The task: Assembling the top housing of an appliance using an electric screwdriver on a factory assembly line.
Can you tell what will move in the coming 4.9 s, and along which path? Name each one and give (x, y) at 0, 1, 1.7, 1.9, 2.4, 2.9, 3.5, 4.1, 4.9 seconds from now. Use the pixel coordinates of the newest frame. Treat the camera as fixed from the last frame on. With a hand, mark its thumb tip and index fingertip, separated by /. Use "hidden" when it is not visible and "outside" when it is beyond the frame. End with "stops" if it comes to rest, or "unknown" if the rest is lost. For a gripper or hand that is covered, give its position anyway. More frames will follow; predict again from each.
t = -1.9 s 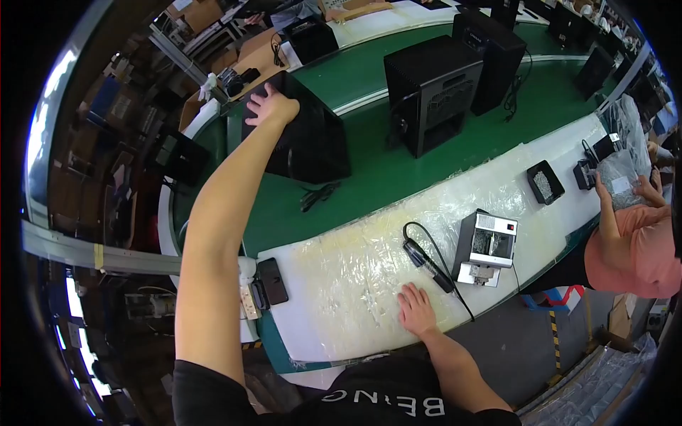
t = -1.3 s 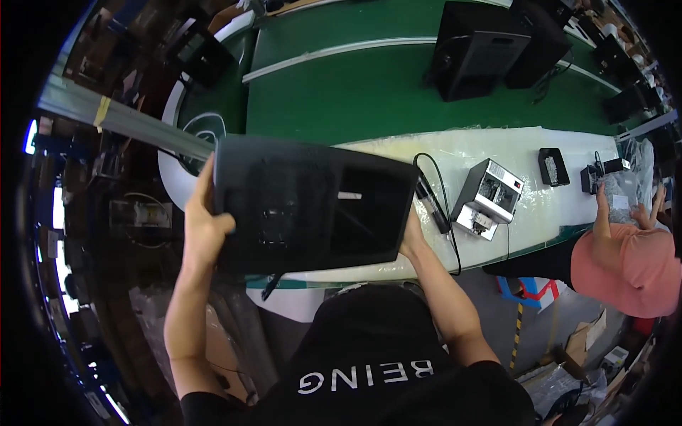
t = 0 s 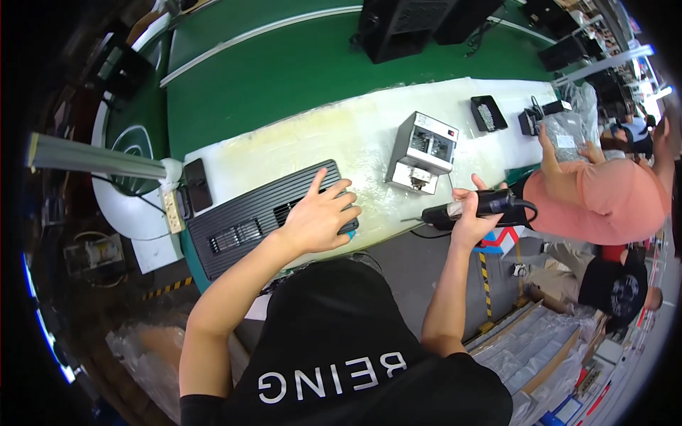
black appliance with ribbed housing: (272, 220) (269, 221) (272, 223) (272, 223) (278, 214) (283, 213) (279, 220) (284, 213) (302, 186)
black electric screwdriver: (469, 208) (452, 248) (373, 250) (370, 251) (461, 196) (427, 245) (255, 300) (274, 309) (451, 196)
left hand: (346, 236)/(355, 211) (353, 234)/(360, 212) (356, 233)/(359, 215) (356, 235)/(362, 214) (362, 215)/(371, 190) (300, 251)/(294, 215) (301, 251)/(297, 216) (293, 247)/(293, 215) (285, 249)/(278, 217)
right hand: (473, 191)/(502, 182) (447, 255)/(495, 213) (363, 277)/(421, 213) (363, 276)/(410, 212) (462, 183)/(479, 179) (433, 247)/(460, 215) (283, 323)/(280, 277) (274, 325)/(262, 293) (448, 184)/(463, 179)

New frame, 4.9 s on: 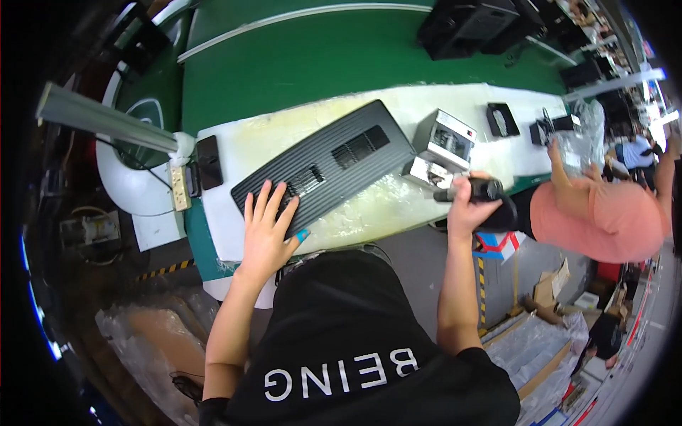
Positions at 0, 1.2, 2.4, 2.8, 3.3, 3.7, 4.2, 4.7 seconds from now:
black appliance with ribbed housing: (323, 170) (309, 176) (325, 170) (319, 169) (322, 171) (322, 174) (318, 160) (284, 200)
black electric screwdriver: (469, 192) (257, 297) (217, 305) (470, 238) (446, 208) (421, 203) (421, 189) (395, 191)
left hand: (298, 233)/(296, 199) (293, 246)/(282, 218) (271, 243)/(271, 216) (269, 246)/(260, 217) (282, 242)/(265, 215) (245, 228)/(248, 210) (236, 185)/(250, 174) (203, 202)/(215, 204)
right hand: (465, 181)/(480, 177) (273, 339)/(254, 283) (224, 324)/(197, 276) (466, 249)/(497, 212) (450, 204)/(461, 177) (428, 183)/(416, 168) (423, 161)/(407, 160) (391, 167)/(373, 167)

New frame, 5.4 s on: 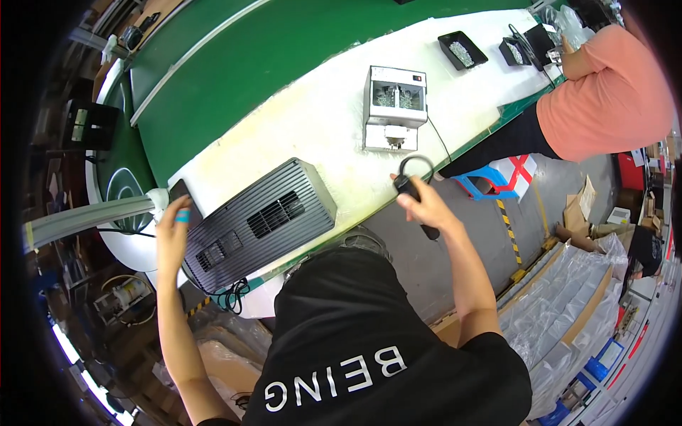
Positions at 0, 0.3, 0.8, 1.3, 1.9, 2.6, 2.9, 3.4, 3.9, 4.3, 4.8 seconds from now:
black appliance with ribbed housing: (259, 224) (263, 226) (270, 220) (278, 221) (279, 221) (285, 225) (284, 225) (283, 222) (281, 212) (285, 216) (287, 212)
black electric screwdriver: (417, 207) (398, 200) (440, 210) (473, 176) (431, 143) (339, 124) (310, 114) (316, 110) (439, 136) (431, 146) (172, 214)
left hand: (184, 217)/(184, 201) (257, 207)/(249, 178) (269, 192)/(260, 178) (322, 166)/(318, 145) (324, 160)/(323, 142) (324, 165)/(328, 144) (324, 164)/(328, 144) (327, 161)/(328, 144) (260, 203)/(249, 184) (252, 212)/(252, 189) (260, 205)/(259, 188)
right hand: (400, 199)/(397, 180) (382, 209)/(385, 192) (447, 181)/(437, 188) (498, 156)/(491, 138) (420, 142)/(457, 122) (334, 143)/(417, 47) (301, 135)/(363, 40) (299, 136)/(350, 44) (428, 125)/(457, 111) (416, 134)/(452, 110) (170, 238)/(160, 131)

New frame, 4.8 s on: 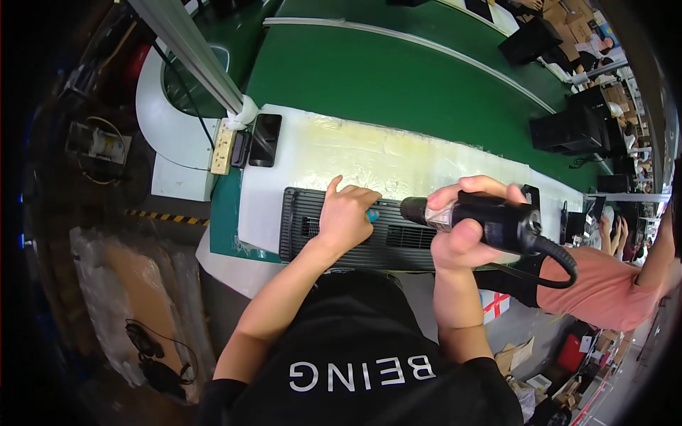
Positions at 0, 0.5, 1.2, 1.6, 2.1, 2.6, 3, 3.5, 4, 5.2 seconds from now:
black appliance with ribbed housing: (368, 229) (363, 228) (365, 231) (374, 219) (372, 225) (362, 228) (363, 230) (383, 220) (390, 214) (364, 229)
black electric screwdriver: (471, 218) (430, 198) (522, 263) (500, 256) (416, 234) (299, 201) (285, 209) (529, 273) (496, 260) (289, 212)
left hand: (366, 211)/(377, 199) (365, 214)/(378, 199) (284, 199)/(287, 178) (289, 212)/(287, 192) (322, 213)/(316, 195) (327, 216)/(320, 196) (326, 215)/(318, 195) (304, 216)/(304, 193) (309, 210)/(307, 190) (332, 223)/(328, 198)
right hand: (469, 235)/(523, 181) (411, 217)/(462, 157) (538, 259)/(552, 258) (498, 248)/(513, 246) (415, 277)/(485, 186) (310, 232)/(335, 143) (305, 233)/(320, 143) (544, 269)/(550, 260) (500, 249)/(518, 249) (295, 236)/(329, 146)

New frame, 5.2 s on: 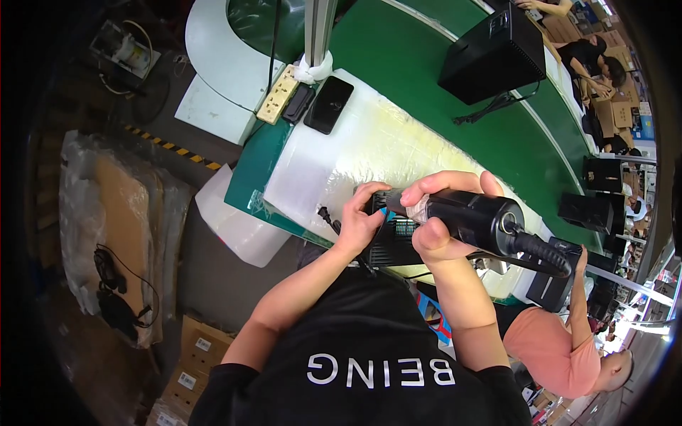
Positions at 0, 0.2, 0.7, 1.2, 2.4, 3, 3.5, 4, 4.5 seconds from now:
black appliance with ribbed housing: (416, 232) (416, 233) (442, 227) (460, 236) (532, 48) (535, 83) stops
black electric screwdriver: (456, 215) (458, 219) (518, 296) (490, 283) (456, 256) (459, 213) (466, 219) stops
left hand: (382, 215)/(387, 190) (382, 214)/(385, 189) (351, 176)/(356, 189) (351, 181)/(350, 188) (442, 7)/(469, 4) (358, 204)/(374, 192) (397, 204)/(402, 193) (440, 247)/(446, 236) (429, 245)/(435, 237)
right hand: (426, 235)/(495, 166) (429, 243)/(497, 161) (544, 299)/(540, 276) (511, 272)/(491, 253) (468, 237)/(453, 234) (451, 199)/(463, 198) (414, 225)/(409, 218) (447, 258)/(440, 249) (438, 253)/(430, 249)

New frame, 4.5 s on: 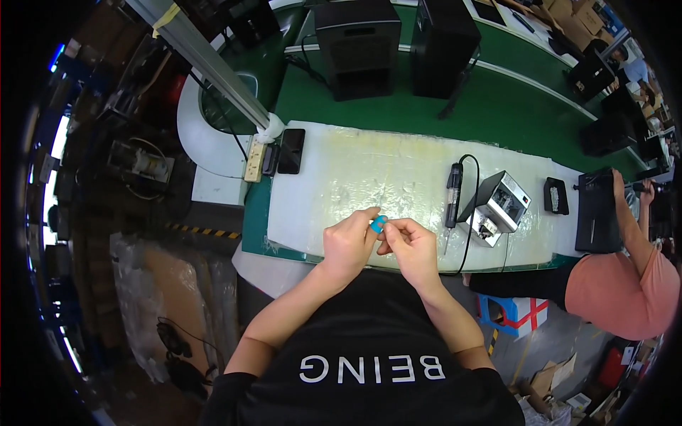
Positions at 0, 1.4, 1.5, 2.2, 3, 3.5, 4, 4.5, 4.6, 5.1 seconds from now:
left hand: (377, 223)/(376, 212) (381, 204)/(379, 195) (380, 209)/(377, 204) (378, 214)/(377, 204) (396, 213)/(414, 209) (401, 222)/(412, 216) (397, 210)/(395, 200) (376, 217)/(375, 212) (374, 216)/(373, 212) (375, 202)/(374, 186)
right hand: (387, 227)/(381, 226) (400, 226)/(400, 220) (403, 226)/(403, 219) (397, 222)/(402, 221) (400, 233)/(403, 224) (400, 240)/(406, 238) (399, 232)/(405, 231) (391, 221)/(393, 217) (389, 220)/(393, 218) (379, 218)/(385, 216)

